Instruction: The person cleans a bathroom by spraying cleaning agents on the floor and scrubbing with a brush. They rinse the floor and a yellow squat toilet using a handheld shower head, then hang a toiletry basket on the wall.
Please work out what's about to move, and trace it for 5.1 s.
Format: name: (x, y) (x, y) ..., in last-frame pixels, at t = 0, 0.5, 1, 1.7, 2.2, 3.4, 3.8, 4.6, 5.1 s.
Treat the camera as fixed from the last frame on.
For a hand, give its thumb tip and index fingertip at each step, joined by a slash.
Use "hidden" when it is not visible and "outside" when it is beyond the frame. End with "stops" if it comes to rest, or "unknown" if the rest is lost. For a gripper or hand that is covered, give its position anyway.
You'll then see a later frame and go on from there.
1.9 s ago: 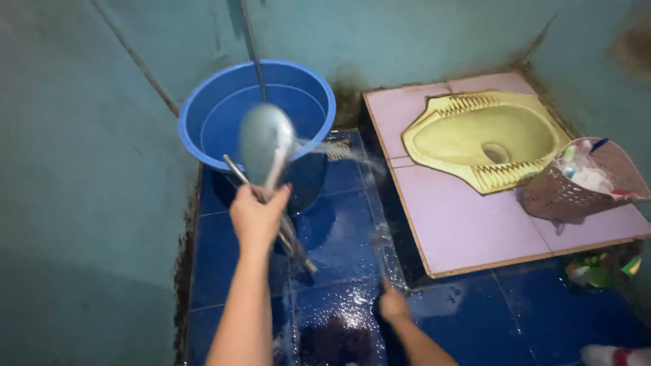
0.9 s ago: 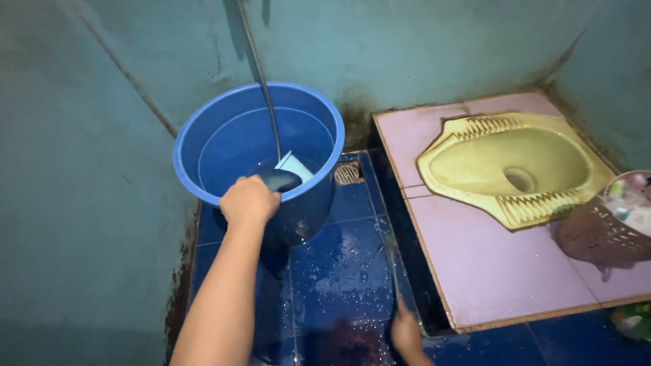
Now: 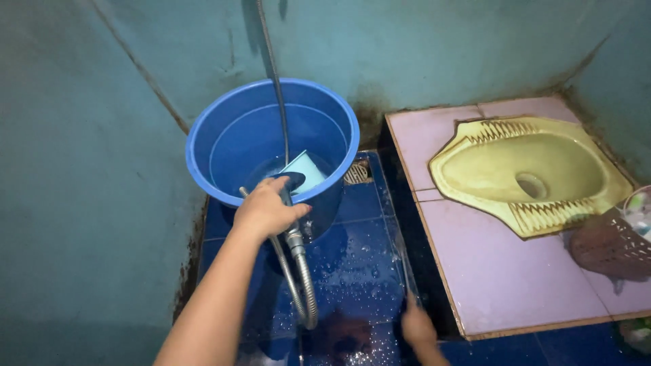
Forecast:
chrome handheld shower head: (286, 189) (284, 187) (280, 187) (267, 182) (257, 178) stops
long-handled scrub brush: (406, 269) (403, 264) (406, 284) (404, 286) (353, 299) (342, 307) (321, 291) (316, 267) (339, 284)
left hand: (309, 206)/(289, 179) (314, 241)/(319, 203) (269, 216)/(269, 187) (286, 229)/(281, 187) (317, 283)/(304, 248) (316, 309)/(302, 295) (277, 322)/(268, 302) (263, 332)/(255, 316) (282, 319)/(273, 298)
right hand: (409, 311)/(409, 289) (408, 303)/(406, 284) (412, 326)/(407, 301) (411, 326)/(410, 304) (386, 326)/(369, 304) (375, 323)/(359, 312) (353, 317)/(332, 306) (332, 285)/(336, 291) (374, 319)/(359, 295)

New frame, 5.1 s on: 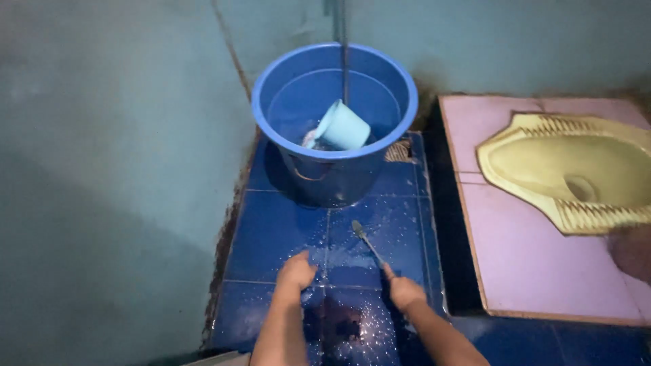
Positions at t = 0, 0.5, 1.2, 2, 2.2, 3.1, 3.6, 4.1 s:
long-handled scrub brush: (371, 248) (435, 267) (440, 295) (442, 301) (448, 327) (451, 332) (469, 365) (481, 335)
left hand: (316, 267)/(309, 249) (345, 263)/(339, 245) (337, 263)/(331, 242) (339, 272)/(334, 248) (343, 268)/(337, 245) (363, 277)/(357, 254) (391, 310)/(387, 278) (399, 363)/(392, 328)
right hand: (402, 285)/(389, 262) (434, 312)/(437, 288) (436, 331)/(441, 318) (450, 337)/(441, 326) (458, 359)/(450, 343) outside/(462, 359) outside (531, 364)/outside

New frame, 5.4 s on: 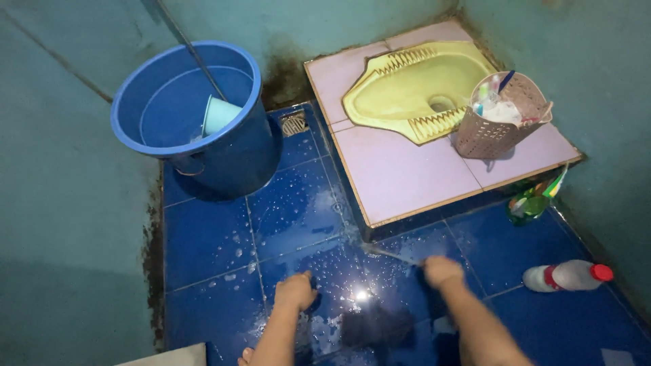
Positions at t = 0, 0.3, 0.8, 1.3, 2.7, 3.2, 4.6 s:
long-handled scrub brush: (395, 256) (376, 271) (379, 272) (360, 246) (348, 208) (340, 199) (301, 209)
left hand: (317, 291)/(310, 272) (323, 294)/(317, 275) (305, 292)/(301, 271) (304, 285)/(302, 263) (266, 167)/(265, 149) (242, 168)/(233, 142) (246, 245)/(248, 229)
right hand: (429, 267)/(424, 270) (397, 301)/(388, 296) (403, 295)/(401, 297) (376, 283)/(369, 260) (357, 240)/(352, 221) (345, 229)/(338, 216) (314, 230)/(320, 239)

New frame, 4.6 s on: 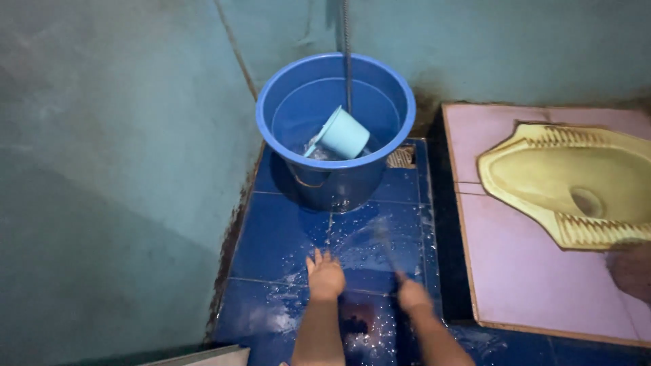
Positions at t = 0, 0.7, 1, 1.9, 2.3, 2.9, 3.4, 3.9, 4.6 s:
long-handled scrub brush: (390, 254) (318, 252) (352, 233) (333, 258) (394, 271) (425, 221) (505, 225) (520, 223) (503, 197)
left hand: (332, 275)/(335, 256) (317, 285)/(315, 288) (321, 281)/(314, 282) (321, 285)/(325, 288) (323, 289)/(329, 285) (346, 281)/(346, 260) (383, 190)/(377, 173) (338, 156)/(322, 153) (336, 160)/(329, 153)
right hand: (399, 284)/(399, 294) (338, 269)/(339, 281) (363, 269)/(355, 254) (363, 287)/(349, 267) (408, 309)/(403, 293) (455, 267)/(442, 244) (521, 269)/(516, 260) (533, 263)/(525, 258) (524, 237)/(515, 216)

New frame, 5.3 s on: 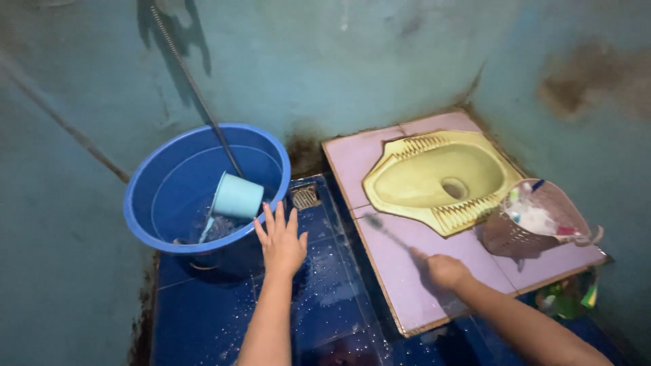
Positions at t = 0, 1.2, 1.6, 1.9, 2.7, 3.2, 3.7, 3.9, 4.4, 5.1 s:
long-handled scrub brush: (394, 238) (445, 253) (463, 262) (463, 262) hidden hidden hidden hidden hidden hidden
pink toiletry basket with hook: (530, 222) (530, 222) (530, 221) (498, 198) (293, 223) (256, 219) (195, 220) (194, 211) (170, 189) (12, 21)
left hand: (304, 236)/(293, 211) (406, 286)/(399, 272) (395, 281)/(388, 267) (383, 275)/(375, 260) (252, 238)/(284, 227) (206, 244)/(244, 228) (167, 242)/(210, 222) (171, 241)/(204, 215) (159, 229)/(186, 211) (68, 81)/(24, 80)
right hand: (429, 272)/(423, 262) (467, 292)/(459, 261) (507, 233)/(516, 234) (489, 227)/(496, 229) (344, 209)/(330, 191) (257, 124)/(272, 150) (180, 123)/(177, 121) (154, 120)/(182, 127) (188, 248)/(204, 156) (56, 69)/outside

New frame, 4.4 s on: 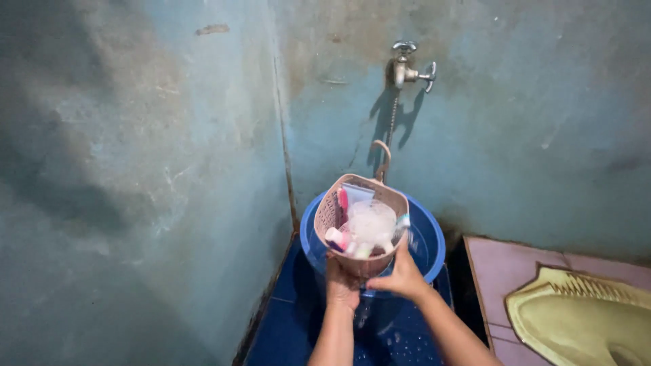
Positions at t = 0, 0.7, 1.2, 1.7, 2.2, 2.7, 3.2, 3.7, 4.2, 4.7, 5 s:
chrome handheld shower head: hidden hidden hidden hidden hidden hidden hidden hidden hidden (366, 263) (396, 248)
pink toiletry basket with hook: (362, 226) (340, 94) (333, 48) (338, 47) (343, 58) (343, 64) stops
light blue water dipper: (371, 250) (371, 250) (371, 250) (371, 250) (371, 250) (371, 250) (372, 235) (380, 231) (380, 233) (379, 223) (384, 221)
left hand: (330, 251)/(349, 245) (346, 132)/(312, 122) (336, 85)/(300, 81) (339, 85)/(302, 77) (345, 95)/(312, 89) (356, 147)/(333, 142) (356, 240)/(353, 238) (371, 240)/(365, 239) (370, 242)/(369, 236) (364, 231)/(362, 238) (399, 224)/(381, 233)
right hand: (364, 281)/(404, 212) (341, 122)/(376, 73) (336, 58)/(370, 31) (345, 53)/(370, 33) (357, 70)/(375, 54) (375, 146)/(376, 135) (396, 251)/(397, 250) (374, 298)/(383, 294) (357, 268)/(362, 265) (385, 256)/(386, 256) (401, 241)/(402, 247)

